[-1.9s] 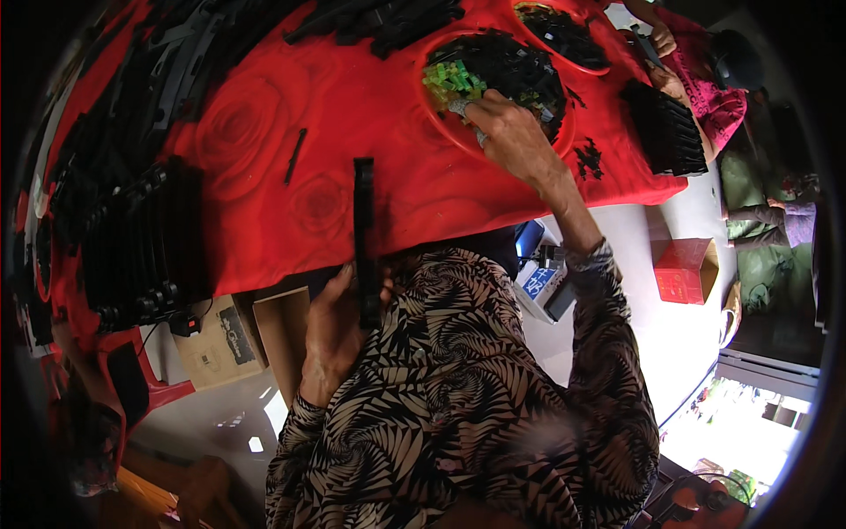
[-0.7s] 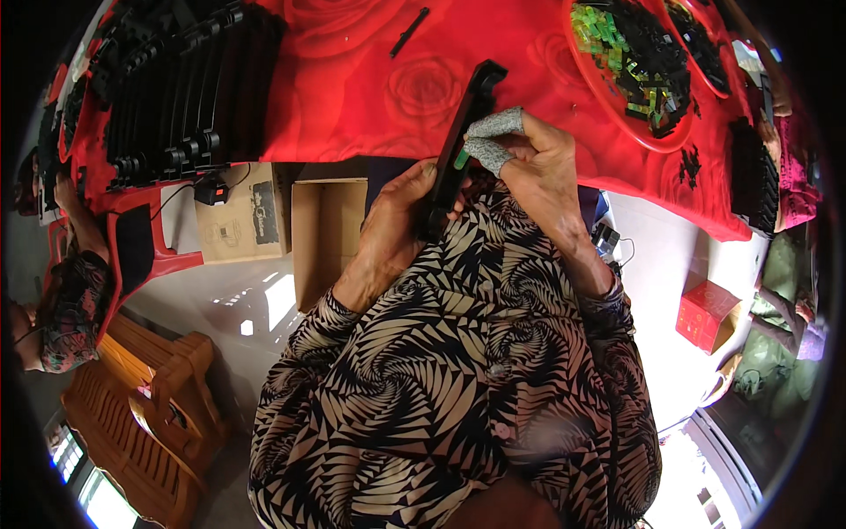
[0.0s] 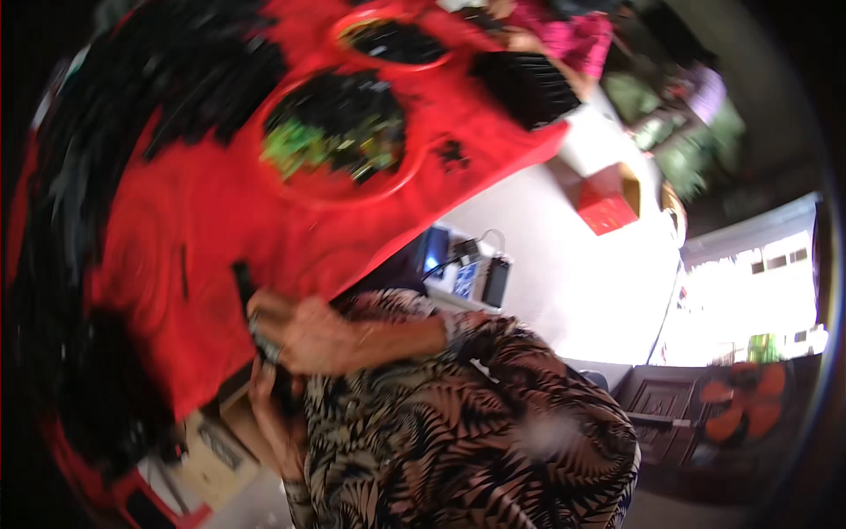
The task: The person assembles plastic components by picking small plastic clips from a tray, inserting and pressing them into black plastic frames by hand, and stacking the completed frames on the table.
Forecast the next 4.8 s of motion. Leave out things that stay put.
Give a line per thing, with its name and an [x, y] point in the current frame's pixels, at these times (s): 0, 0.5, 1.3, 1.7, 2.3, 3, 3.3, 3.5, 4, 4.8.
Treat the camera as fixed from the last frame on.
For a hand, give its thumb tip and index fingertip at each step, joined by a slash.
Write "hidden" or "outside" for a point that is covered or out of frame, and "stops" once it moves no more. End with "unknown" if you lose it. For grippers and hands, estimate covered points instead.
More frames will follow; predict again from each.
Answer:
long black plastic frame: [260, 324] [255, 311] [267, 306] [272, 314] [276, 313] [297, 357] [306, 367] [313, 365] [294, 340] [308, 344]
left hand: [264, 365]/[271, 347] [277, 355]/[282, 338] [286, 349]/[281, 340] [282, 342]/[289, 344] [274, 346]/[278, 338] [298, 377]/[295, 365] [302, 385]/[304, 369] [315, 385]/[311, 365] [293, 372]/[296, 375] [305, 365]/[299, 363]
right hand: [283, 350]/[265, 331] [286, 345]/[267, 321] [299, 322]/[275, 313] [308, 325]/[283, 312] [308, 344]/[294, 330] [324, 343]/[294, 342] [338, 350]/[316, 346] [342, 356]/[316, 349] [304, 299]/[285, 276] [278, 310]/[273, 295]

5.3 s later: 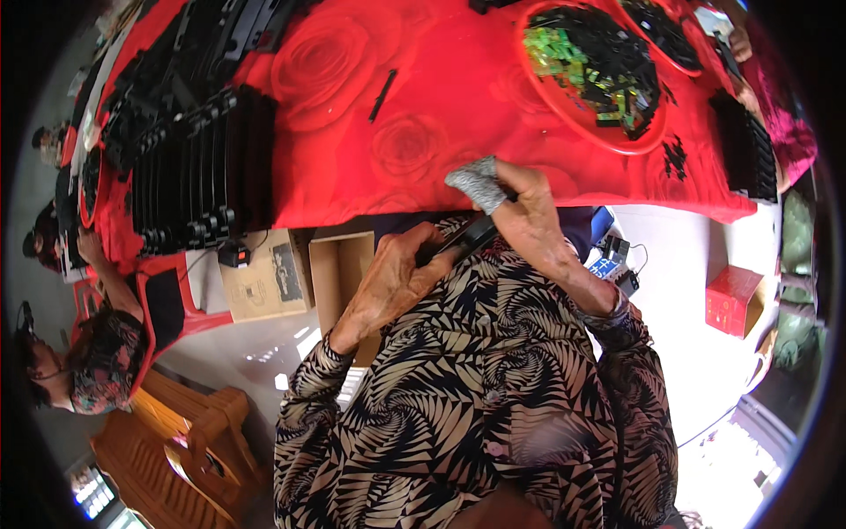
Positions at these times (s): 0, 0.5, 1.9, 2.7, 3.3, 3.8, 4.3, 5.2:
long black plastic frame: [473, 235] [474, 197] [445, 150] [456, 151] [454, 141] stops
small flat black plastic strip: hidden hidden hidden hidden [640, 111] [500, 184] [482, 195] [494, 214]
left hand: [451, 255]/[442, 251] [460, 246]/[442, 200] [439, 210]/[408, 163] [448, 227]/[425, 170] [433, 219]/[409, 177] [493, 211]/[485, 181] [467, 208]/[465, 190] [474, 217]/[476, 203]
right hand: [457, 184]/[458, 182] [472, 109]/[469, 95] [644, 126]/[647, 110] [631, 135]/[641, 123] [647, 132]/[658, 121] [506, 195]/[516, 140] [513, 212]/[530, 144] [526, 227]/[505, 179]

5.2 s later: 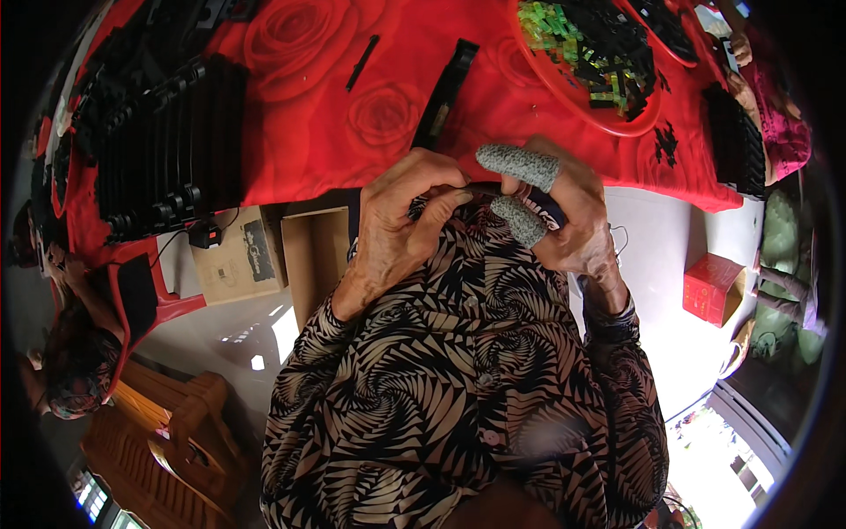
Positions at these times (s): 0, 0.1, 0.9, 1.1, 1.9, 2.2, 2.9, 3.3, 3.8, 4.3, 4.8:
long black plastic frame: [438, 108] [438, 108] [429, 126] [428, 148] [409, 187] [410, 185] [416, 179] stops
small flat black plastic strip: [481, 189] [482, 191] [491, 152] [491, 153] [430, 184] [429, 185] [428, 189] [427, 193] stops
left hand: [458, 192]/[462, 176] [457, 195]/[461, 180] [425, 182]/[403, 153] [412, 201]/[397, 178] [418, 227]/[401, 197] [418, 226]/[400, 194] [420, 228]/[402, 196] [417, 221]/[409, 208] [416, 211]/[415, 199] stops
right hand: [516, 204]/[496, 152] [518, 213]/[487, 163] [511, 157]/[513, 106] [512, 156]/[508, 101] [448, 173]/[427, 127] [449, 171]/[428, 128] [466, 178]/[425, 137] [465, 182]/[428, 140] [461, 180]/[416, 141] [468, 188]/[426, 152] [465, 192]/[424, 150]

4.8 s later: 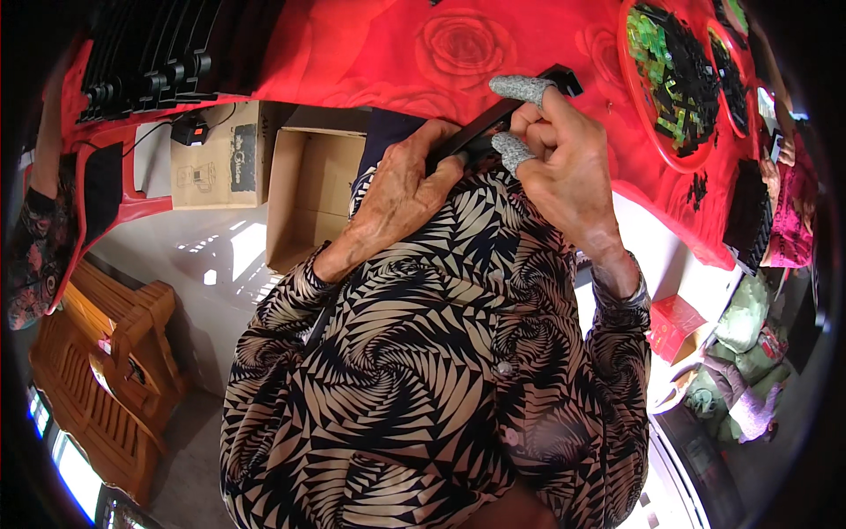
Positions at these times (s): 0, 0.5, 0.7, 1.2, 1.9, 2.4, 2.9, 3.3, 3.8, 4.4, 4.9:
long black plastic frame: [486, 124] [489, 124] [488, 126] [487, 128] [489, 127] [487, 126] [489, 124] [506, 124] [496, 164] [483, 183] [488, 190]
left hand: [456, 159]/[457, 141] [455, 158]/[460, 142] [450, 159]/[464, 147] [456, 161]/[464, 147] [462, 151]/[457, 142] [467, 149]/[461, 142] [473, 149]/[467, 148] [474, 147]/[467, 147] [463, 175]/[454, 166] [473, 193]/[451, 178] [468, 204]/[453, 187]
right hand: [526, 157]/[500, 98] [545, 154]/[513, 87] [537, 159]/[500, 97] [532, 155]/[494, 86] [522, 155]/[512, 103] [512, 151]/[503, 95] [508, 148]/[507, 93] [564, 127]/[585, 91] [543, 181]/[533, 138] [529, 201]/[532, 183] [524, 213]/[534, 199]

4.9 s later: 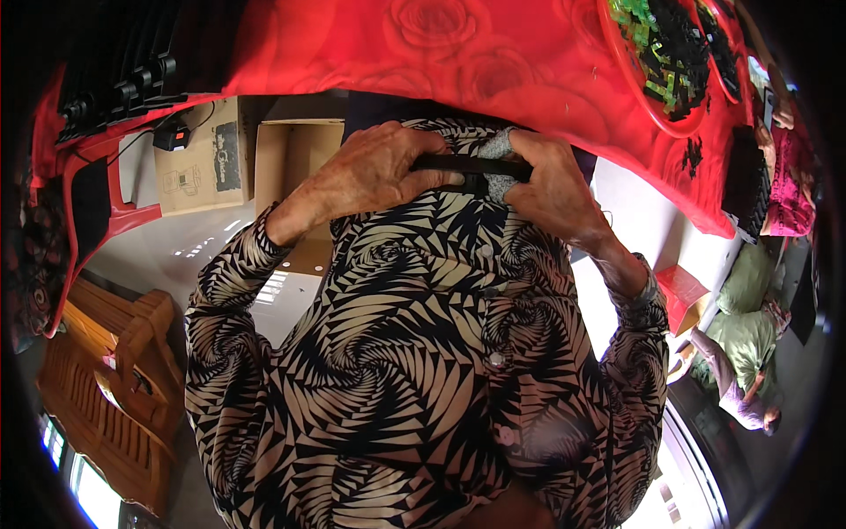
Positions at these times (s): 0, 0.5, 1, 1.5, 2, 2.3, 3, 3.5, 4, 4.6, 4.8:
long black plastic frame: [472, 165] [473, 166] [472, 169] [476, 164] [493, 140] [492, 133] [512, 116] [480, 147] [471, 142] [509, 87] [502, 54]
left hand: [451, 182]/[435, 165] [451, 187]/[443, 156] [442, 180]/[435, 172] [442, 176]/[444, 154] [461, 152]/[462, 149] [468, 148]/[458, 147] [475, 102]/[494, 129] [457, 119]/[467, 157] [460, 113]/[460, 153] [467, 70]/[488, 102] [450, 53]/[482, 68]
right hand: [511, 187]/[520, 171] [510, 183]/[513, 170] [504, 185]/[508, 171] [507, 178]/[510, 160] [534, 117]/[526, 86] [496, 104]/[510, 73] [565, 30]/[557, 13] [554, 142]/[536, 125] [520, 145]/[502, 128] [604, 8]/outside outside

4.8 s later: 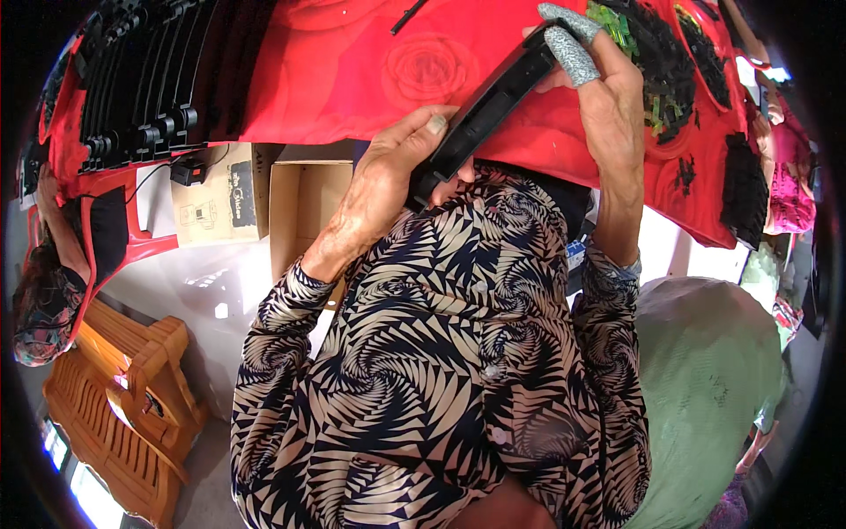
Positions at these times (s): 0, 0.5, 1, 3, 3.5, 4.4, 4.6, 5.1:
long black plastic frame: [484, 111] [480, 106] [489, 99] [464, 97] [473, 109] [461, 101] [455, 103] [437, 105]
left hand: [438, 115]/[468, 122] [447, 109]/[480, 128] [471, 73]/[508, 91] [463, 133]/[453, 112] [475, 149]/[451, 112] [457, 145]/[426, 118] [448, 146]/[420, 117] [415, 186]/[432, 147]
right hand: [557, 36]/[552, 12] [506, 10]/outside outside [625, 117]/[635, 90] [637, 179]/[649, 167] [629, 177]/[641, 171] [618, 178]/[631, 167] [629, 201]/[637, 176]

